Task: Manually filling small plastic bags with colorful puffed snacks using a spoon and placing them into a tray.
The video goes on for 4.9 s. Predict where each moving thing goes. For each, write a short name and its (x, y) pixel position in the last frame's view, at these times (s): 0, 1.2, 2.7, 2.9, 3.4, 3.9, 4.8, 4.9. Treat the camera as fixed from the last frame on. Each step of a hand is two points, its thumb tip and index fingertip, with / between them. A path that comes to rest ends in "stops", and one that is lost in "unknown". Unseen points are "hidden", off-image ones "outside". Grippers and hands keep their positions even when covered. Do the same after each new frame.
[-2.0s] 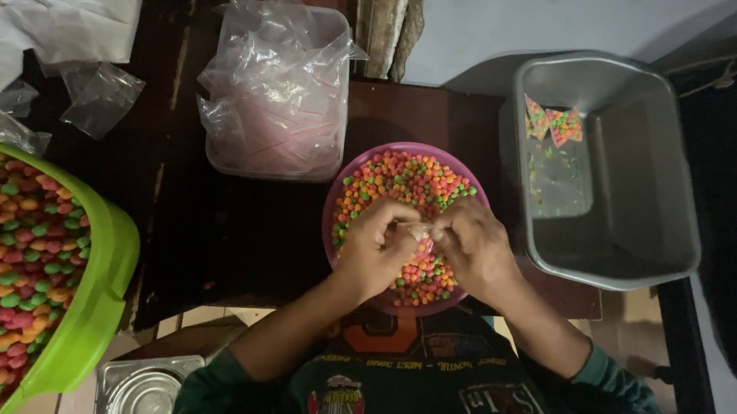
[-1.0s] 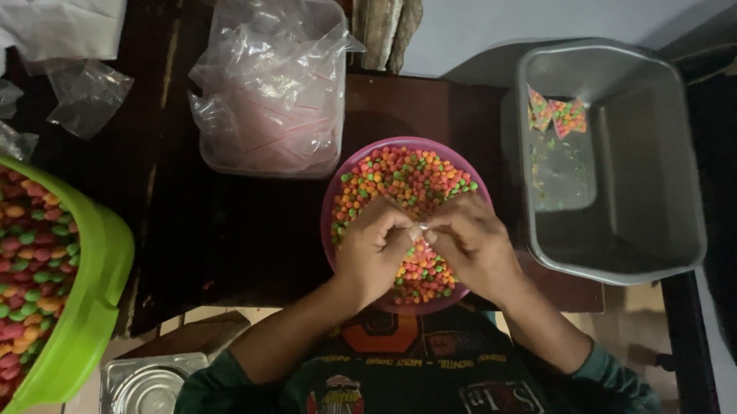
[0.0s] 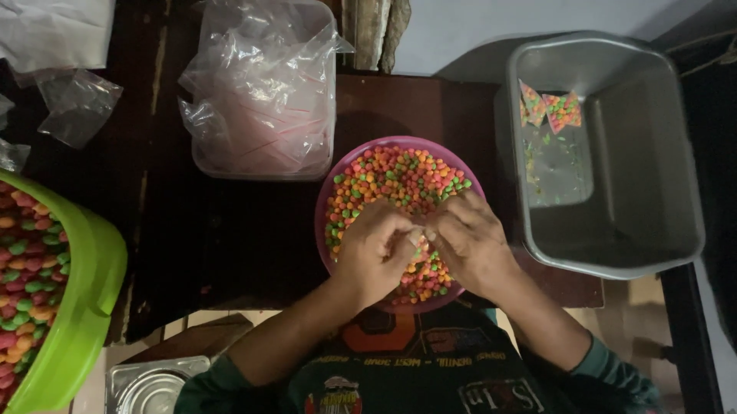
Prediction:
filled snack bag: (420, 245) (444, 228) hidden hidden (564, 93) (560, 106) (592, 109) (585, 107)
filled snack bag: (562, 112) (562, 112) (545, 96) (545, 96) (532, 89) (533, 88) (573, 94) (571, 93)
left hand: (419, 228)/(414, 231) (421, 240)/(391, 181) (276, 242)/(247, 224) (277, 243)/(252, 222) stops
right hand: (426, 223)/(427, 234) (478, 229)/(462, 220) (553, 112)/(570, 94) (554, 109)/(568, 98) (569, 116)/(568, 91) (575, 121)/(573, 120) (579, 109)/(611, 78) (582, 109)/(584, 85)

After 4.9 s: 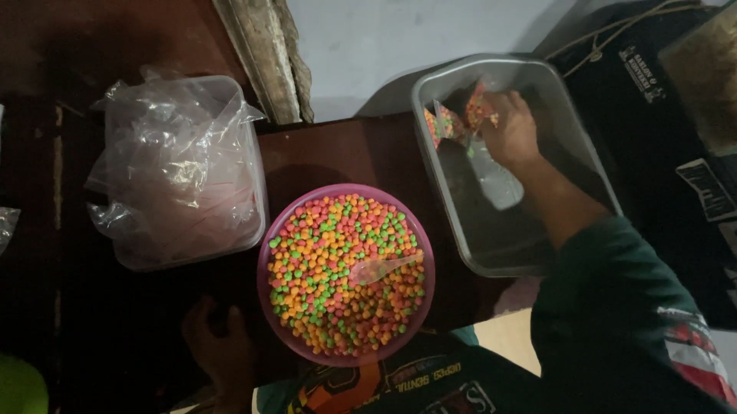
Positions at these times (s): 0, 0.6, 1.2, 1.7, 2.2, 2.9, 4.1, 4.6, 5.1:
small clear zip bag: hidden hidden hidden hidden hidden (177, 163) (355, 300) (356, 314) (367, 332)
left hand: (232, 311)/(203, 301) (230, 312)/(203, 301) (231, 312)/(208, 300) (229, 314)/(201, 303) (211, 243)/(194, 222) (193, 182)/(193, 174) (372, 310)/(349, 274) (355, 303)/(338, 320) (368, 314)/(368, 290)
right hand: (489, 120)/(484, 99) (494, 134)/(496, 121) (493, 112)/(499, 100) (487, 110)/(515, 85) (462, 223)/(465, 196) (398, 311)/(389, 296) (374, 288)/(359, 283) (366, 299)/(364, 298) (373, 343)/(366, 323)

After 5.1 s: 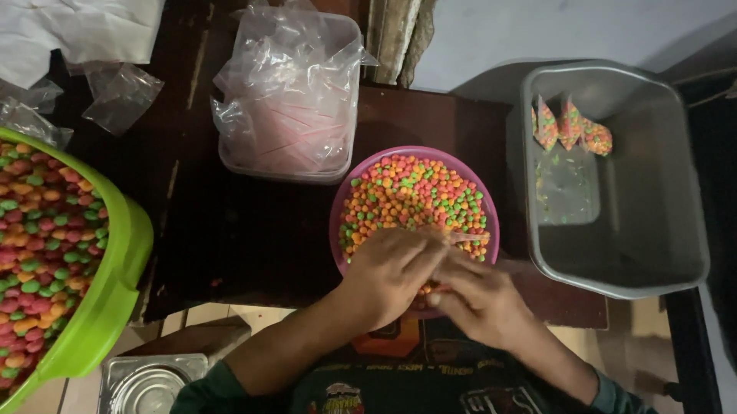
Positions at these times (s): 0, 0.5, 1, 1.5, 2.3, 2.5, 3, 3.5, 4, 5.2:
clear plastic spoon: (449, 237) (449, 237) (449, 237) (436, 231) (480, 272) (467, 290) (458, 233) (436, 234) (429, 226) (443, 227)
small clear zip bag: (431, 282) (436, 282) (417, 281) (349, 231) (355, 236) (360, 236) (367, 234) (392, 237) (416, 241) (391, 229)
left hand: (439, 265)/(447, 243) (430, 283)/(440, 250) (438, 279)/(452, 246) (378, 241)/(347, 201) (372, 245)/(355, 207) (386, 246)/(366, 203) (395, 241)/(370, 203) (402, 239)/(393, 209) (408, 251)/(413, 210) (411, 232)/(389, 199)
right hand: (431, 295)/(429, 276) (419, 304)/(422, 294) (424, 312)/(415, 293) (456, 233)/(459, 228) (508, 258)/(514, 266) (480, 274)/(486, 278) (470, 234)/(482, 246) (455, 228)/(449, 232) (442, 229)/(439, 232) (463, 220)/(453, 213)

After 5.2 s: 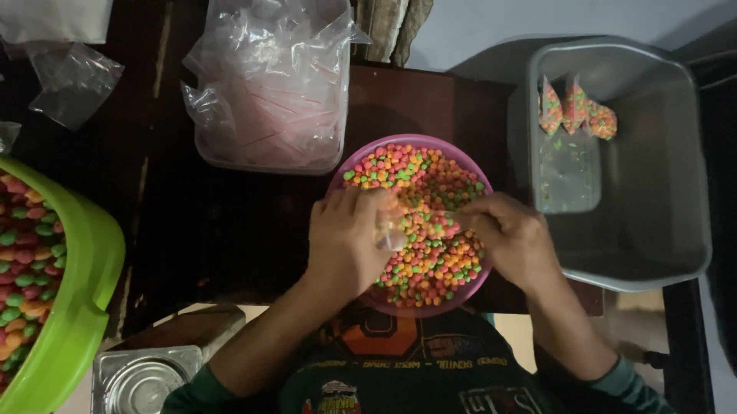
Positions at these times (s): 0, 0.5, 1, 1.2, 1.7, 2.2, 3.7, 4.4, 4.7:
clear plastic spoon: (443, 223) (444, 224) (434, 224) (444, 213) (440, 218) (368, 223) (402, 186) (412, 180) (457, 205)
small clear zip bag: (389, 228) (413, 230) (422, 231) (411, 227) (341, 226) (302, 240) (301, 237) (329, 240) (334, 233)
left hand: (410, 231)/(387, 197) (408, 237)/(407, 203) (428, 243)/(417, 210) (426, 239)/(415, 200) (379, 226)/(347, 197) (333, 234)/(308, 206) (333, 237)/(306, 206) (354, 239)/(331, 210) (363, 233)/(339, 205)
right hand: (465, 217)/(455, 209) (464, 214)/(454, 209) (449, 230)/(442, 238) (491, 217)/(488, 228) (460, 216)/(448, 217) (398, 217)/(381, 220) (441, 187)/(421, 183) (443, 183)/(422, 179) (488, 214)/(478, 205)

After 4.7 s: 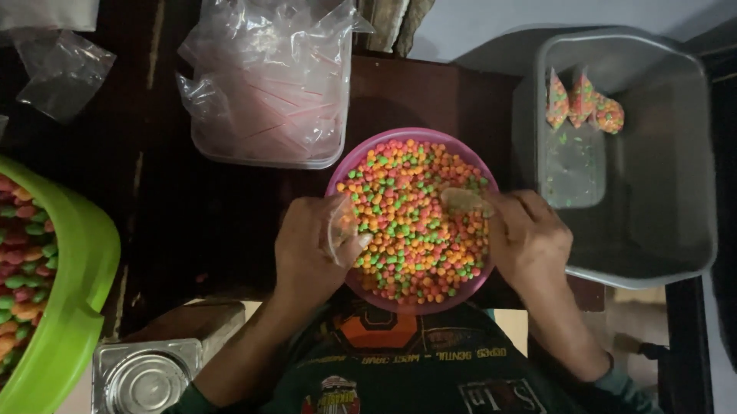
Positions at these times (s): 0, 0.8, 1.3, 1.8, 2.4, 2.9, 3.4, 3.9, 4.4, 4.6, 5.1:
clear plastic spoon: (464, 200) (448, 215) (452, 220) (438, 215) (470, 201) (450, 220) (458, 217) (447, 212) (438, 252) (415, 282) (360, 276)
small clear zip bag: (340, 230) (392, 219) (411, 221) (421, 222) (321, 200) (319, 208) (421, 222) (436, 221) (350, 200) (340, 207) (313, 218)
left hand: (369, 230)/(344, 201) (412, 224)/(391, 192) (419, 219)/(402, 207) (410, 231)/(416, 198) (353, 206)/(326, 172) (351, 216)/(323, 179) (410, 221)/(418, 191) (428, 222)/(430, 191) (387, 202)/(363, 167) (367, 212)/(345, 184) (345, 219)/(320, 187)
right hand: (495, 210)/(486, 200) (469, 217)/(464, 208) (474, 218)/(468, 208) (462, 211)/(457, 205) (494, 204)/(495, 207) (460, 218)/(454, 214) (486, 212)/(480, 202) (464, 204)/(462, 204) (466, 243)/(462, 246) (442, 274)/(432, 271) (368, 280)/(374, 279)

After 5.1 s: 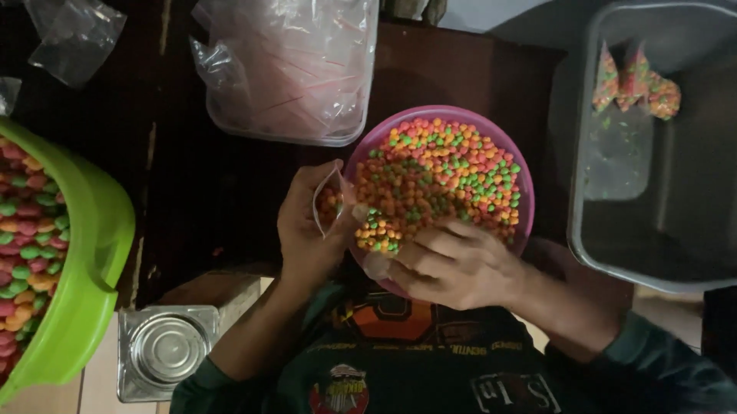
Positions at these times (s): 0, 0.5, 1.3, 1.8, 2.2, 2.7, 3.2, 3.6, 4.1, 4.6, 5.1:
clear plastic spoon: (378, 266) (407, 244) (476, 205) (470, 207) (476, 211) (467, 203) (488, 216) (475, 205) (472, 215) (482, 213) (473, 209)
small clear zip bag: (330, 201) (327, 202) (407, 206) (422, 208) (444, 211) (443, 208) (360, 207) (392, 211) (424, 207) (443, 211) (456, 213)
left hand: (364, 203)/(339, 169) (360, 203)/(334, 169) (420, 210)/(403, 181) (423, 210)/(422, 174) (446, 214)/(444, 181) (458, 219)/(449, 177) (395, 212)/(369, 169) (419, 222)/(400, 175) (438, 205)/(429, 175) (437, 215)/(442, 178) (447, 220)/(450, 192)
right hand: (385, 270)/(393, 269) (417, 265)/(418, 245) (500, 211)/(491, 206) (495, 208)/(489, 201) (497, 210)/(491, 197) (519, 222)/(504, 215) (512, 221)/(512, 218) (480, 215)/(484, 209) (499, 217)/(496, 208) (522, 208)/(517, 201) (498, 204)/(486, 204)

